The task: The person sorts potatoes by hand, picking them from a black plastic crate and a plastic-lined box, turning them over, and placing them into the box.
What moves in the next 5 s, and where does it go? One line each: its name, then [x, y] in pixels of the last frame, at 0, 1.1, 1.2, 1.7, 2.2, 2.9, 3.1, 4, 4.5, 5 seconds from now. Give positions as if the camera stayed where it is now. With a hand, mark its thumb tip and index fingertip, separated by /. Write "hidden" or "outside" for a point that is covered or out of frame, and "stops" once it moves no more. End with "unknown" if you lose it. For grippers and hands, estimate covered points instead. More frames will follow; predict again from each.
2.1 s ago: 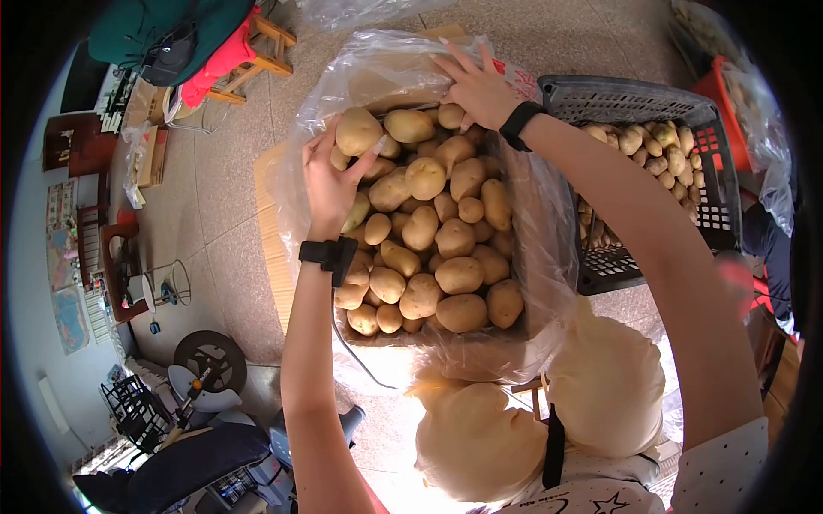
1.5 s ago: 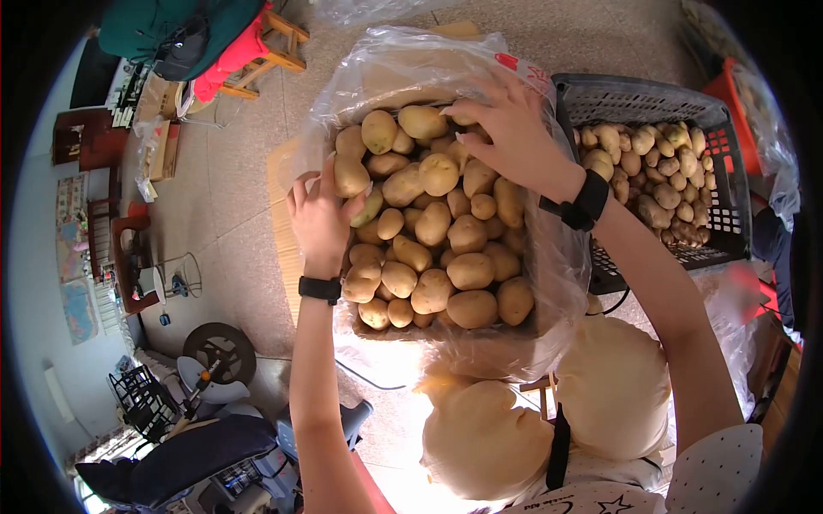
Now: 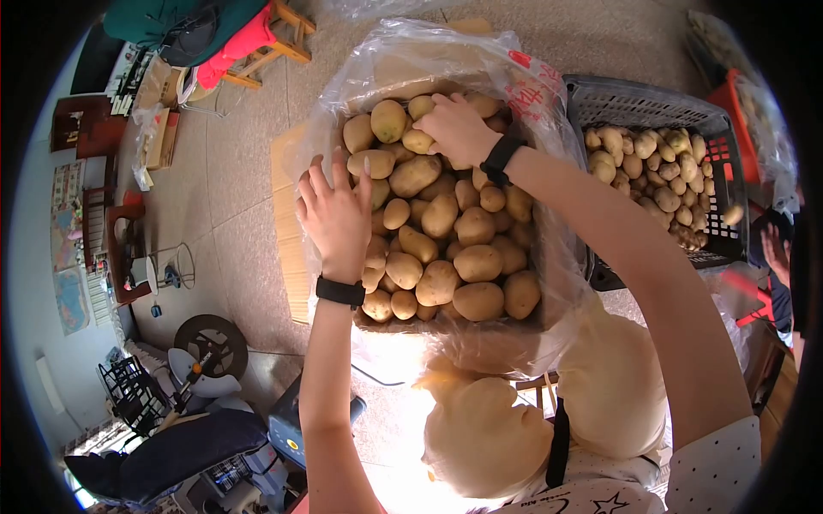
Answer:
small round potato: [492, 198] [492, 198] [492, 198] [490, 191] [465, 122] stops
left hand: [363, 171]/[337, 152] [470, 189]/[453, 169] [488, 209]/[474, 186] [493, 200]/[488, 168] [465, 133]/[459, 110] [506, 203]/[505, 149] [513, 225]/[520, 169] [529, 293]/[531, 235] [542, 259]/[525, 212] [512, 228]/[514, 208]
right hand: [432, 144]/[427, 129] [506, 157]/[512, 145] [512, 157]/[517, 143] [527, 160]/[523, 107] [524, 162]/[522, 108] [528, 156]/[530, 106] [530, 154]/[530, 108] [542, 204]/[537, 171] [540, 227]/[532, 202] [546, 215]/[537, 188]

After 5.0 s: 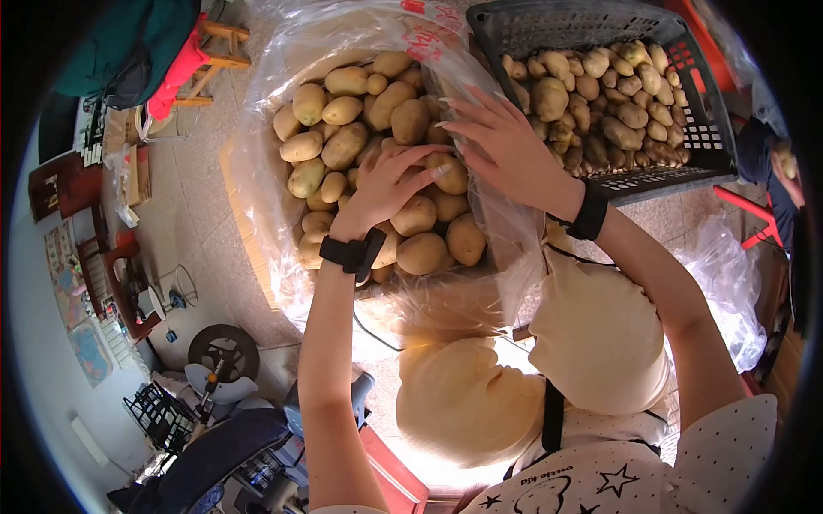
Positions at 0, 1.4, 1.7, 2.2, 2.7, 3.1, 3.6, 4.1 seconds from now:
left hand: [436, 174]/[439, 152] [429, 128]/[389, 118] [427, 141]/[398, 124] [415, 133]/[404, 126] [384, 104]/[363, 96] [390, 111]/[366, 107] [424, 143]/[397, 112] [426, 148]/[417, 110]
right hand: [465, 151]/[449, 126] [459, 127]/[430, 101] [464, 122]/[439, 94] [469, 119]/[447, 87] [470, 120]/[448, 86] [469, 120]/[446, 87] [471, 123]/[446, 92] [475, 126]/[451, 93]

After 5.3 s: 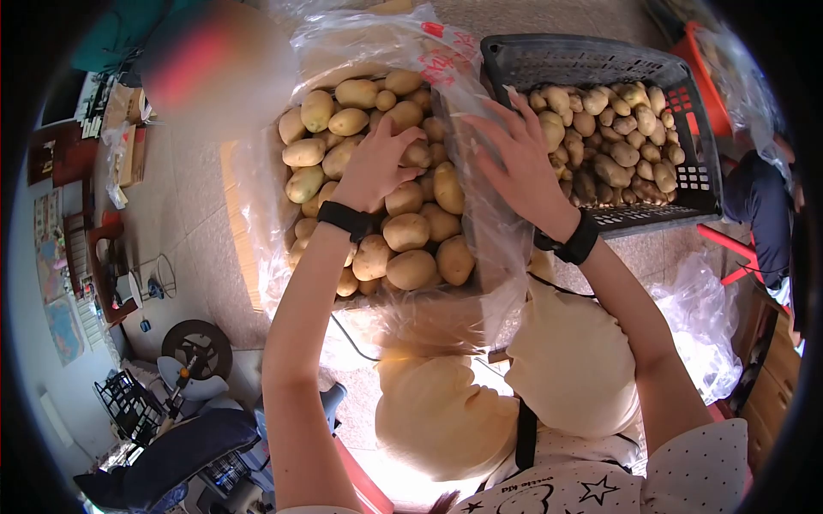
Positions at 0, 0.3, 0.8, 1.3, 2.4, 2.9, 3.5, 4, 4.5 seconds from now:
tan oval potato with dark spot: [404, 198] [404, 198] [404, 198] [404, 198] [404, 198] [404, 198] [388, 184] [394, 215] [394, 211]
left hand: [418, 173]/[422, 138] [407, 174]/[433, 141] [420, 150]/[383, 142] [397, 177]/[371, 167] [378, 156]/[348, 135] [380, 172]/[363, 148] [389, 211]/[382, 173] [403, 228]/[378, 208] [392, 224]/[370, 192]
right hand: [483, 153]/[468, 119] [482, 152]/[467, 119] [480, 153]/[467, 119] [457, 154]/[438, 124] [426, 161]/[414, 138] [427, 161]/[416, 134] stops

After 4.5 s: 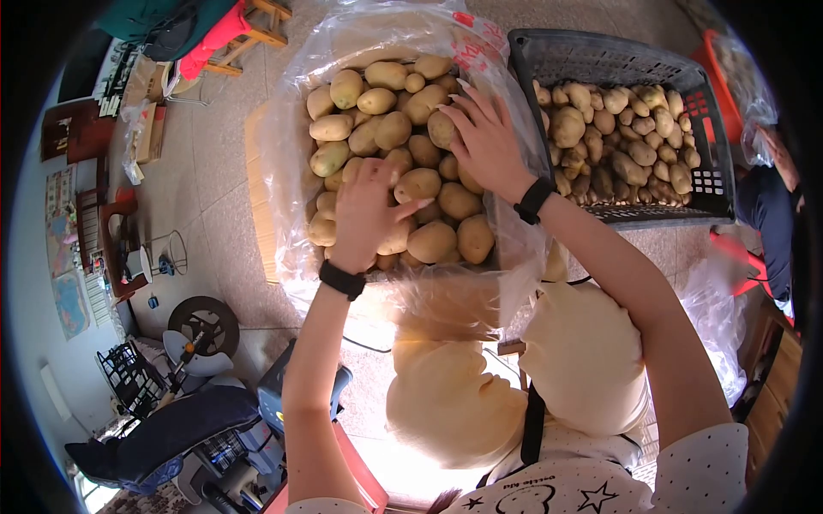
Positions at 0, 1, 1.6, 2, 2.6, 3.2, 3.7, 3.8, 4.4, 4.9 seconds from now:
knobby potato: [323, 227] [326, 221] [284, 212] [278, 233] [324, 212] [330, 209] stops
small tan oval potato: [328, 204] [328, 204] [328, 204] [327, 206] [323, 137] [333, 130] [371, 129] [374, 128] [345, 166] [358, 164]
smooth yellowish potato: hidden hidden hidden hidden hidden hidden hidden hidden [285, 183] [289, 203]
left hand: [416, 198]/[396, 166] [338, 238]/[312, 218] [302, 225]/[274, 217] [297, 242]/[271, 235] [336, 217]/[307, 210] [330, 220]/[315, 206] [367, 168]/[339, 169] [368, 168]/[341, 167] [283, 181]/[277, 205] [286, 202]/[282, 221]
right hand: [453, 136]/[445, 108] [454, 136]/[442, 106] [334, 182]/[329, 171] [339, 213]/[328, 194] [319, 165]/[324, 135] [322, 157]/[343, 134] [349, 128]/[396, 126] [351, 122]/[397, 126] [328, 165]/[367, 156] [352, 155]/[368, 143]

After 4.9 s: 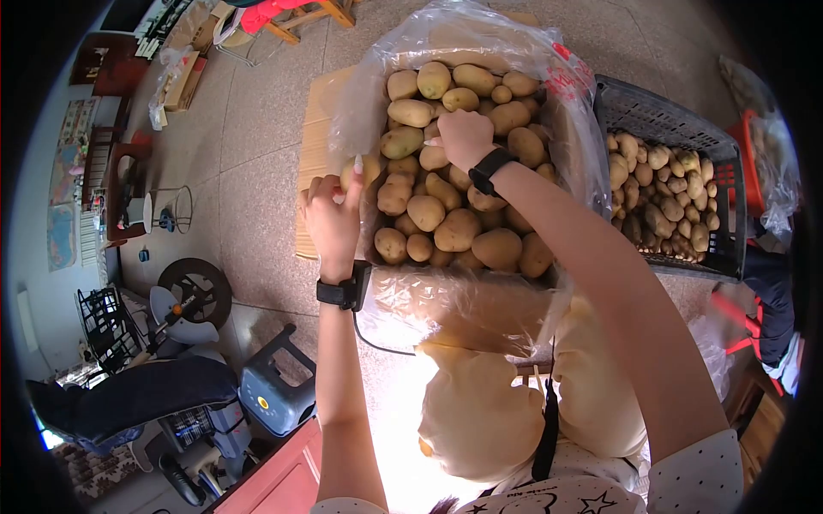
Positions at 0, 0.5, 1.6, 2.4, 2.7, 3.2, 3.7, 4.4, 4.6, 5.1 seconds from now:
smooth yellowish potato: [360, 172] [360, 171] [402, 138] [426, 111] [468, 125] [477, 137] stops
long tan potato: [475, 132] [475, 132] [475, 132] [471, 126] [531, 72] [543, 86] [562, 82] [571, 74] stops
left hand: [359, 170]/[343, 190] [345, 167]/[344, 183] [382, 131]/[394, 149] [415, 103]/[416, 126] [459, 123]/[444, 129] [473, 145]/[450, 134] [482, 141]/[462, 132] [406, 108]/[389, 92] [429, 125]/[404, 98] [425, 129]/[405, 103]
right hand: [429, 145]/[448, 138] [427, 150]/[441, 139] [527, 94]/[524, 105] [473, 143]/[487, 111] [523, 85]/[544, 93] [541, 91]/[550, 97] [571, 79]/[558, 94] [585, 68]/[568, 82] [577, 71]/[561, 85] [585, 72]/[568, 86]

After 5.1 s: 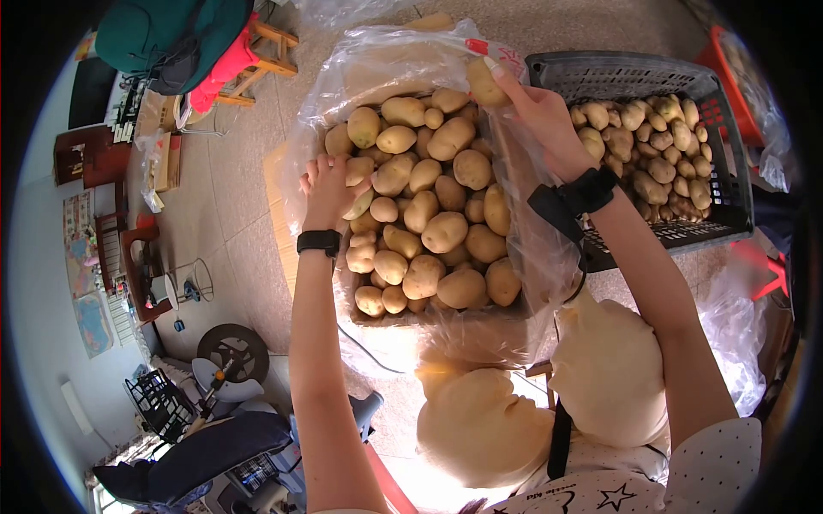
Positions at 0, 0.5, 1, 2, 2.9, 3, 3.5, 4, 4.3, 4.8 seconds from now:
pale oblong potato: [356, 171] [344, 178] [342, 157] hidden [355, 167] stops
long tan potato: [486, 82] [492, 81] [487, 85] [444, 92] [447, 99] stops
large brown oval potato: [462, 288] [462, 288] [462, 288] [462, 288] [462, 288] [462, 288] [462, 288] [462, 288] [459, 284] [435, 217]
left hand: [371, 181]/[346, 160] [352, 182]/[328, 168] [345, 172]/[324, 157] [378, 167]/[351, 142] [422, 148]/[396, 156] [429, 147]/[401, 159] [322, 232]/[325, 241] [341, 276]/[353, 282] [351, 296]/[362, 301] [356, 296]/[363, 305]
right hand: [492, 76]/[489, 92] [498, 77]/[495, 95] [490, 83]/[488, 96] [438, 114]/[459, 88] [456, 117]/[459, 101] [468, 123]/[474, 111] [459, 151]/[467, 145] [418, 250]/[435, 224] [459, 309]/[442, 269] [424, 260]/[422, 210]

